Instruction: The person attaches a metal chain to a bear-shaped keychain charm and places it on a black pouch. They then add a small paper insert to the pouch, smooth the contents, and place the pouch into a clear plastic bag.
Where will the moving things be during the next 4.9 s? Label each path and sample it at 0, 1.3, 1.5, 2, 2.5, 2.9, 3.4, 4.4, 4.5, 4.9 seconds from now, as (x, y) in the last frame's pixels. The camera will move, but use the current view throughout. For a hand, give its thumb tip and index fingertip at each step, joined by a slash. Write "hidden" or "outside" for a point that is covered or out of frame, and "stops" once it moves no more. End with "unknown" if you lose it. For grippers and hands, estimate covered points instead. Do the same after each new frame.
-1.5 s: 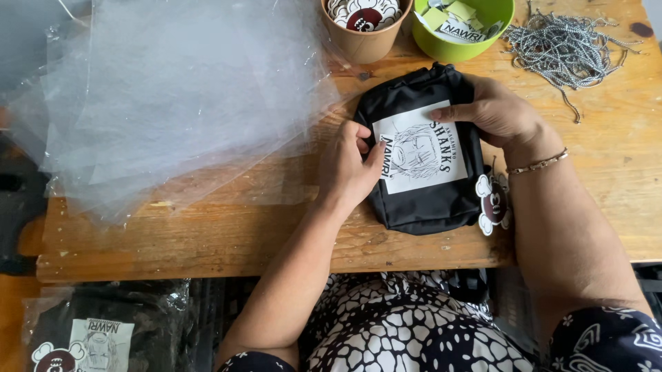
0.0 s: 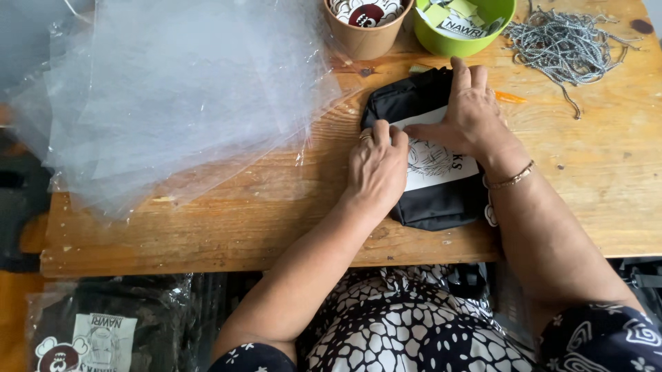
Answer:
small NAWRI paper insert: hidden (406, 152) (403, 150) (401, 150) (399, 149) (395, 138) stops
left hand: (393, 148)/(393, 132) (395, 136)/(380, 117) (392, 150)/(363, 124) (383, 135)/(360, 127) (402, 138)/(376, 125) (405, 148)/(386, 118) (406, 138)/(397, 109) (407, 146)/(390, 122) (403, 151)/(389, 122) (402, 151)/(388, 120)
right hand: (408, 134)/(457, 57) (406, 123)/(443, 74) stops

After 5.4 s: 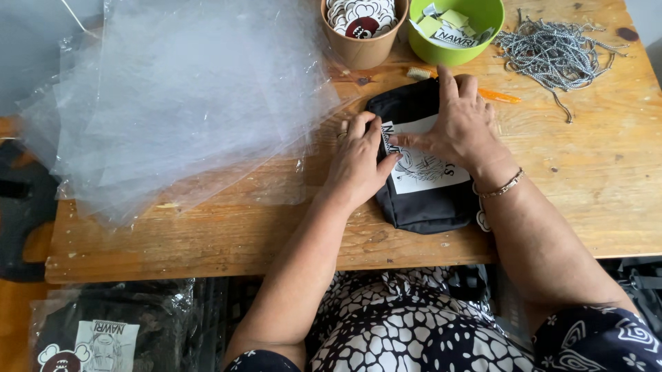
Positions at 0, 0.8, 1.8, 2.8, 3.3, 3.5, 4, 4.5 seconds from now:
black pouch with white printed patch: (426, 155) (426, 156) (432, 157) (432, 156) (452, 156) (463, 155) (464, 161) (462, 162)
small NAWRI paper insert: (391, 143) (388, 141) (400, 143) (403, 140) (434, 143) (451, 140) (454, 146) (451, 148)
clear plastic bag: hidden hidden (215, 70) (227, 65) (303, 90) (304, 93) (302, 98) (296, 106)
left hand: (399, 156)/(381, 120) (386, 154)/(385, 128) (331, 121)/(318, 116) (317, 109)/(315, 114) (383, 143)/(376, 145) (375, 133)/(374, 135) (385, 141)/(373, 138) (382, 130)/(366, 139)
right hand: (392, 142)/(443, 63) (384, 145)/(442, 65) (397, 151)/(456, 60) (401, 150)/(452, 63) (430, 155)/(478, 62) (447, 152)/(492, 76) (452, 157)/(488, 96) (453, 154)/(475, 103)

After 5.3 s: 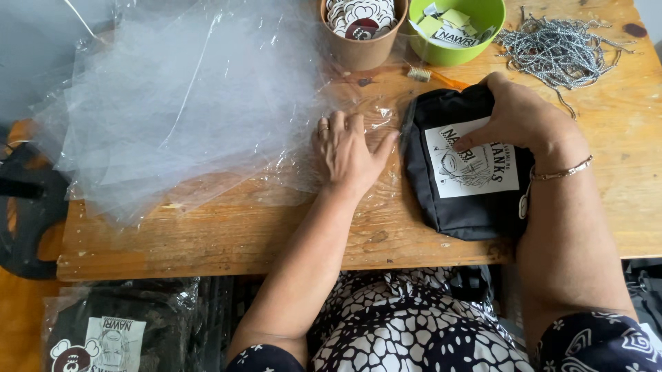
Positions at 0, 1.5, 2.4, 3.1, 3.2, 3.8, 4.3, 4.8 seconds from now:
black pouch with white printed patch: (468, 161) (458, 171) (443, 164) (433, 170) (433, 170) (428, 174) (427, 174) (420, 175)
small NAWRI paper insert: (458, 145) (449, 154) (429, 145) (413, 153) (408, 154) (397, 159) (393, 159) (386, 160)
clear plastic bag: (298, 109) (291, 105) (283, 106) (280, 106) (281, 106) (281, 108) (281, 107) (276, 104)
left hand: (395, 132)/(361, 121) (369, 126)/(366, 123) (376, 143)/(370, 142) (388, 144)/(369, 140) (390, 143)/(368, 139) (393, 147)/(363, 137) (388, 146)/(363, 136) (367, 140)/(363, 142)
right hand: (460, 151)/(489, 106) (448, 159)/(457, 123) (428, 151)/(449, 101) (410, 160)/(443, 94) (405, 162)/(443, 86) (400, 174)/(437, 86) (395, 164)/(436, 87) (382, 165)/(432, 88)

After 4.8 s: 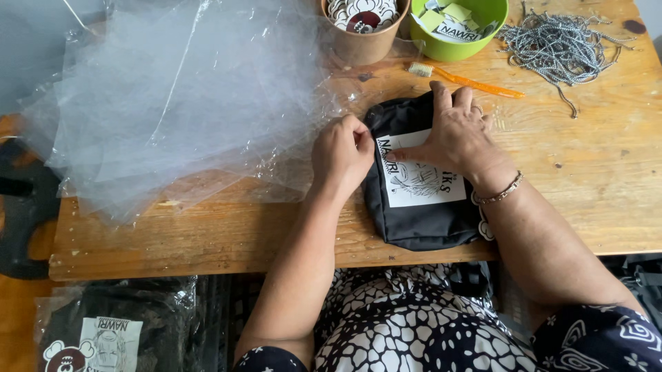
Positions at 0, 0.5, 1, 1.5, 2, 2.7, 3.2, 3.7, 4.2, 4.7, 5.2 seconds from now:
black pouch with white printed patch: (423, 172) (419, 162) (420, 159) (417, 157) (417, 157) (415, 154) (412, 149) (414, 146) (421, 141) stops
small NAWRI paper insert: (388, 156) (387, 149) hidden hidden hidden (382, 127) (385, 130) (387, 125) (397, 113) (393, 115) (381, 128)
clear plastic bag: (276, 99) (291, 87) (280, 90) (277, 90) (280, 88) (283, 86) (272, 87) (276, 88) (280, 93) (277, 93) (274, 93)
left hand: (369, 136)/(364, 138) (389, 152)/(386, 140) (404, 135)/(388, 99) (416, 109)/(392, 66) (421, 118)/(400, 85) (411, 136)/(394, 92) (371, 155)/(356, 145) (353, 167)/(350, 160) (351, 187)/(353, 174) (354, 182)/(354, 164) (355, 181)/(351, 148)
right hand: (385, 161)/(435, 83) (387, 151)/(439, 72) (402, 142)/(434, 64) (413, 117)/(432, 69) (416, 122)/(428, 70) (407, 124)/(430, 65) (388, 135)/(440, 63) (388, 131)/(445, 62) (400, 117)/(462, 64) (395, 121)/(455, 68) (388, 122)/(408, 93)

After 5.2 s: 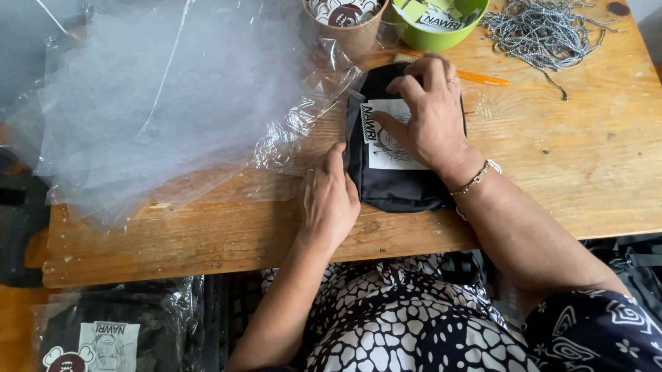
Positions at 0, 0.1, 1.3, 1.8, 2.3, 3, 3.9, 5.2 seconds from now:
black pouch with white printed patch: (407, 137) (407, 137) (403, 133) (402, 131) (399, 125) (396, 127) (373, 126) (380, 127)
small NAWRI paper insert: (368, 122) (368, 122) (368, 122) (365, 123) (363, 118) (357, 112) hidden (341, 115)
bear-like skull and crossbones charm: (480, 189) (480, 189) (480, 189) (480, 189) (480, 189) (480, 189) (480, 189) (447, 191)
clear plastic bag: (259, 91) (259, 91) (253, 92) (252, 95) (253, 104) (257, 105) (250, 104) (258, 101)
left hand: (345, 175)/(339, 143) (344, 176)/(339, 145) (346, 176)/(346, 159) (348, 174)/(351, 162) (356, 189)/(358, 171) (364, 179)/(363, 155) (387, 134)/(351, 97) (425, 134)/(391, 90)
right hand: (373, 115)/(392, 86) (374, 115)/(381, 107) (382, 210)/(366, 145) (386, 204)/(360, 148) (378, 192)/(359, 147) (395, 150)/(378, 121) (417, 109)/(427, 83) (450, 168)/(446, 149)

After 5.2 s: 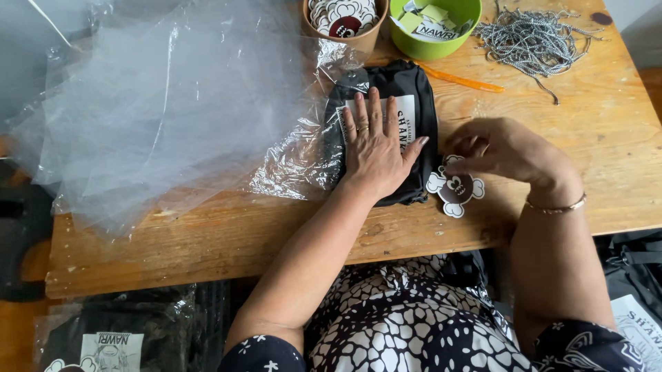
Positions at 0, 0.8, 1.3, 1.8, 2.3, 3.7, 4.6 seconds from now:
black pouch with white printed patch: (381, 132) (382, 133) (378, 134) (379, 136) (383, 135) (402, 145) (406, 150)
bear-like skull and crossbones charm: (455, 186) (418, 194) (385, 172) (383, 167) (398, 165) (420, 180) (415, 178)
clear plastic bag: (262, 109) (264, 111) (260, 112) (255, 113) (254, 110) (279, 108) (294, 104)
left hand: (424, 138)/(390, 96) (421, 137)/(390, 96) (369, 96)/(380, 94) (386, 111)/(379, 100) (404, 126)/(369, 94) (431, 148)/(400, 104) (399, 121)/(384, 98)
right hand: (450, 170)/(445, 152) (475, 184)/(442, 168) (417, 204)/(429, 185) (406, 171)/(437, 173) (396, 91)/(405, 52) (400, 71)/(403, 65) (403, 87)/(410, 82)

